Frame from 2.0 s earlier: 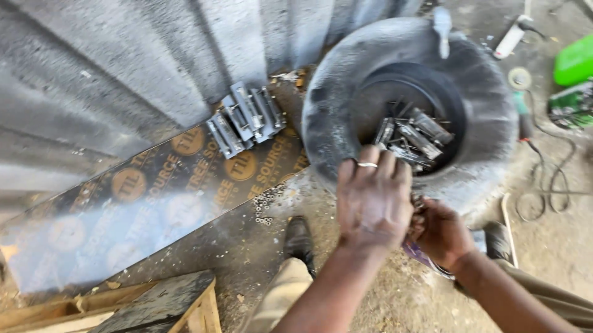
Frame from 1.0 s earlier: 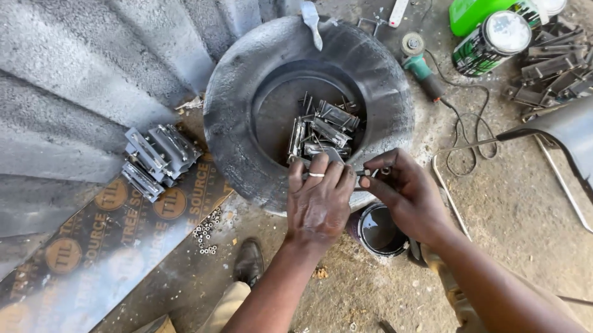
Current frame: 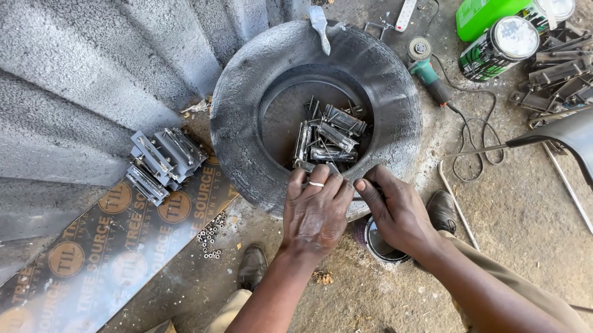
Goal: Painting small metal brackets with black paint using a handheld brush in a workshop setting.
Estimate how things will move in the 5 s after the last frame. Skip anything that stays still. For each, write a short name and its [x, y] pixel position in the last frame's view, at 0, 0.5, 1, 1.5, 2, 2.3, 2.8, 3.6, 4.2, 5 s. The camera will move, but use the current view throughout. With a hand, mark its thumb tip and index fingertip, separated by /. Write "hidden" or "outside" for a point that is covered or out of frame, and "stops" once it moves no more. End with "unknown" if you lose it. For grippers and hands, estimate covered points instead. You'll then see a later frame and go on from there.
metal angle bracket with U-bolt: [332, 172] [335, 176] [331, 177] [335, 177] [334, 176] [332, 175] [336, 200] [334, 205] [336, 212] [338, 221]
small hex nut: [360, 184] [357, 185] [355, 186] [354, 186] [353, 185] [351, 188] [331, 166] [339, 172] [339, 180] [333, 180]
small hex nut: hidden hidden hidden hidden hidden hidden hidden [373, 183] [345, 202] [346, 214]
left hand: [337, 193]/[345, 190] [332, 197]/[340, 191] [332, 195]/[340, 192] [332, 195]/[339, 191] [330, 190]/[336, 187] [331, 190]/[337, 188] [318, 175]/[323, 169] [332, 210]/[333, 206] [337, 214]/[336, 211] [338, 217]/[337, 218]
right hand: [361, 185]/[367, 194] [373, 191]/[369, 175] [362, 204]/[366, 193] [353, 196]/[357, 179] [366, 200]/[365, 190] [365, 197]/[357, 188] [351, 207]/[355, 204] [376, 192]/[357, 180] [353, 198]/[341, 192] [348, 207]/[349, 212]

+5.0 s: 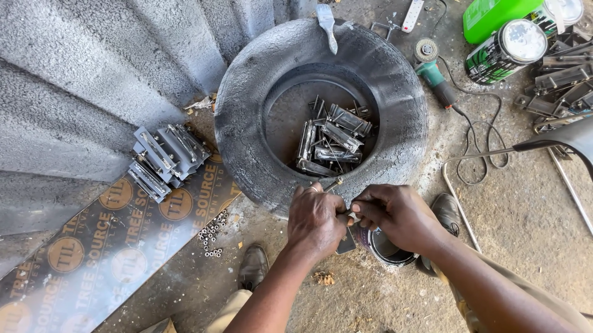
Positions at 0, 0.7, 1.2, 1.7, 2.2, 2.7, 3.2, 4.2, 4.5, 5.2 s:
metal angle bracket with U-bolt: [344, 222] [346, 223] [350, 222] [352, 225] [352, 221] [355, 211] [372, 204] [345, 173] [358, 172] [364, 181]
gray paint-coated paintbrush: hidden hidden hidden hidden hidden [419, 238] [419, 233] [448, 184] [451, 196] [421, 198]
small hex nut: [339, 180] [336, 176] [342, 176] [337, 175] [338, 170] [337, 168] hidden hidden hidden hidden
small hex nut: [353, 215] [354, 204] [355, 203] [356, 202] [357, 200] [357, 197] hidden hidden hidden hidden
left hand: [344, 218]/[343, 219] [348, 214]/[342, 217] [350, 217]/[347, 217] [353, 214]/[349, 218] [357, 211]/[350, 214] [359, 208]/[353, 208] [366, 210]/[364, 200] [343, 182]/[334, 176] [359, 187]/[343, 185] [370, 194]/[349, 195]
right hand: [355, 208]/[356, 213] [373, 211]/[365, 205] [360, 199]/[365, 211] [357, 204]/[367, 209] [356, 208]/[363, 201] [402, 162]/[389, 181] [410, 238]/[427, 243] [472, 185]/[472, 186] [474, 192]/[469, 196] [427, 185]/[425, 189]

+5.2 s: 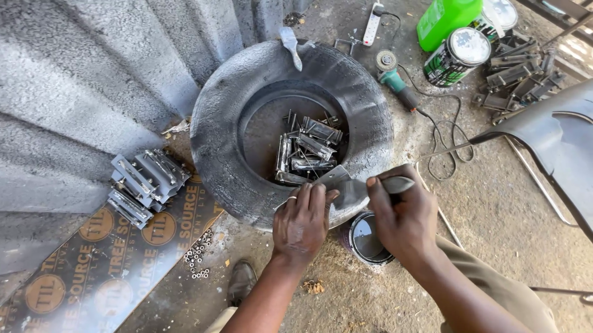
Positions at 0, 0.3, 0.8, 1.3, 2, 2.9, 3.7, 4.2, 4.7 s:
metal angle bracket with U-bolt: [330, 182] [330, 181] [331, 183] [327, 179] [332, 182] [329, 195] [335, 185] [333, 184] [331, 188]
gray paint-coated paintbrush: [371, 190] [372, 190] [349, 216] [362, 196] [370, 185] [372, 189] [395, 231] [377, 234] [378, 239]
right hand: [379, 179]/[378, 182] [379, 180]/[380, 186] [346, 209]/[360, 219] [366, 195]/[374, 207] [374, 191]/[375, 182] [384, 182]/[386, 186] [400, 224]/[404, 227] [372, 233]/[374, 233] [380, 233]/[383, 236]

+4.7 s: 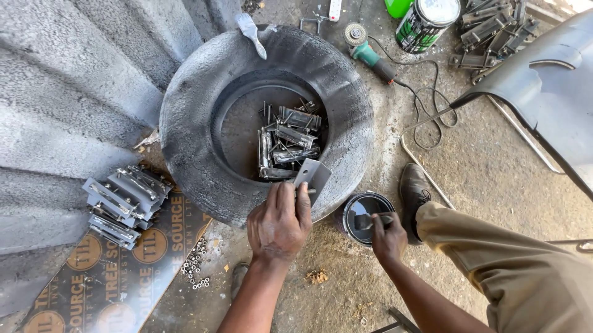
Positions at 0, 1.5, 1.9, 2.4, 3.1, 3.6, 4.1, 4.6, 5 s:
metal angle bracket with U-bolt: [310, 180] [307, 183] [298, 200] [298, 208] [296, 207] [291, 204] [301, 212] [305, 214] [307, 217]
gray paint-coated paintbrush: [372, 221] [384, 165] [406, 168] [373, 215] [369, 215] [389, 190] [367, 160] [374, 140] [379, 142]
left hand: [307, 186]/[298, 196] [298, 192]/[295, 205] [278, 187]/[281, 198] [274, 186]/[282, 193] [272, 186]/[278, 196] [266, 180]/[270, 191] [281, 177]/[283, 191] [286, 180]/[288, 194] [289, 182]/[291, 197]
right hand: [374, 215]/[377, 216] [395, 150]/[398, 158] [423, 160]/[423, 164] [372, 214]/[375, 212] [365, 217]/[368, 216] [408, 187]/[407, 197] [396, 147]/[387, 145] [399, 130]/[393, 143] [398, 136]/[392, 142]

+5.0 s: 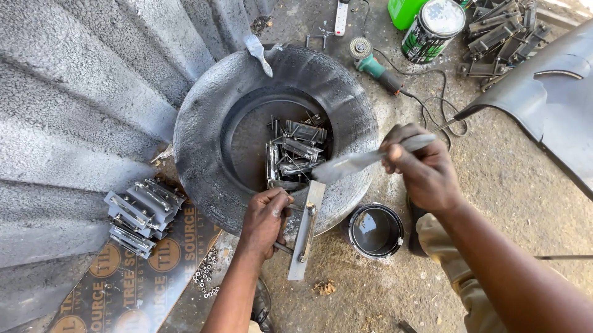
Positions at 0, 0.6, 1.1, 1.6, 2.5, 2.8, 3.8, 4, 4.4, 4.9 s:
metal angle bracket with U-bolt: [306, 229] [304, 231] [307, 240] [300, 223] [296, 217] [295, 217] [306, 228] [306, 229] [303, 205] [311, 205]
gray paint-coated paintbrush: [371, 158] [363, 173] [370, 173] [354, 174] [351, 168] [348, 178] [368, 158] [356, 162] [347, 196] [342, 182]
left hand: [288, 196]/[290, 210] [289, 199]/[292, 212] [295, 201]/[296, 214] [282, 192]/[284, 206] [277, 187]/[279, 203] [276, 187]/[278, 202] [286, 197]/[289, 209] [286, 197]/[289, 208] [285, 197]/[287, 212] [299, 202]/[295, 213]
right hand: [387, 153]/[383, 158] [378, 168]/[381, 176] [388, 168]/[383, 169] [373, 162]/[373, 169] [374, 153]/[372, 161] [363, 163]/[364, 172] [392, 148]/[389, 150] [379, 154]/[376, 163] [359, 175]/[360, 186] [350, 176]/[352, 178]

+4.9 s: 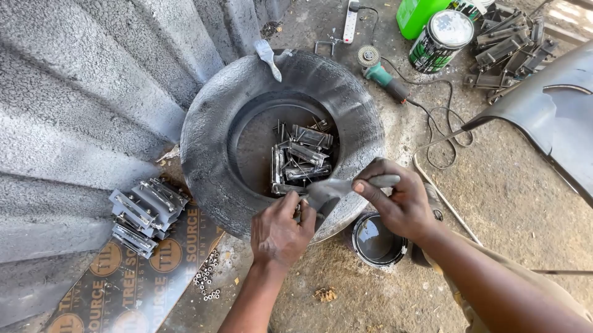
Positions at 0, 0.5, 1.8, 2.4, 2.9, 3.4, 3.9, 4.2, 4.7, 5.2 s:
metal angle bracket with U-bolt: [317, 209] [318, 204] [318, 196] [314, 191] [316, 190] [315, 190] [323, 194] [321, 189] [310, 187] [305, 194]
gray paint-coated paintbrush: [350, 187] [352, 173] [376, 186] [358, 194] [373, 178] [367, 180] [372, 163] [382, 165] [407, 174] [402, 229]
left hand: [305, 206]/[301, 216] [306, 209]/[301, 219] [312, 204]/[307, 211] [305, 197]/[304, 200] [309, 197]/[306, 202] [311, 200]/[308, 208] [313, 202]/[311, 209] [312, 198]/[310, 206] [302, 193]/[300, 211] [295, 194]/[293, 208]
right hand: [358, 181]/[361, 183] [362, 183]/[364, 186] [375, 172]/[386, 191] [356, 193]/[369, 210] [372, 174]/[384, 191] [370, 166]/[385, 181] [385, 151]/[394, 164] [391, 155]/[396, 163] [418, 168]/[422, 180] [417, 228]/[412, 238]

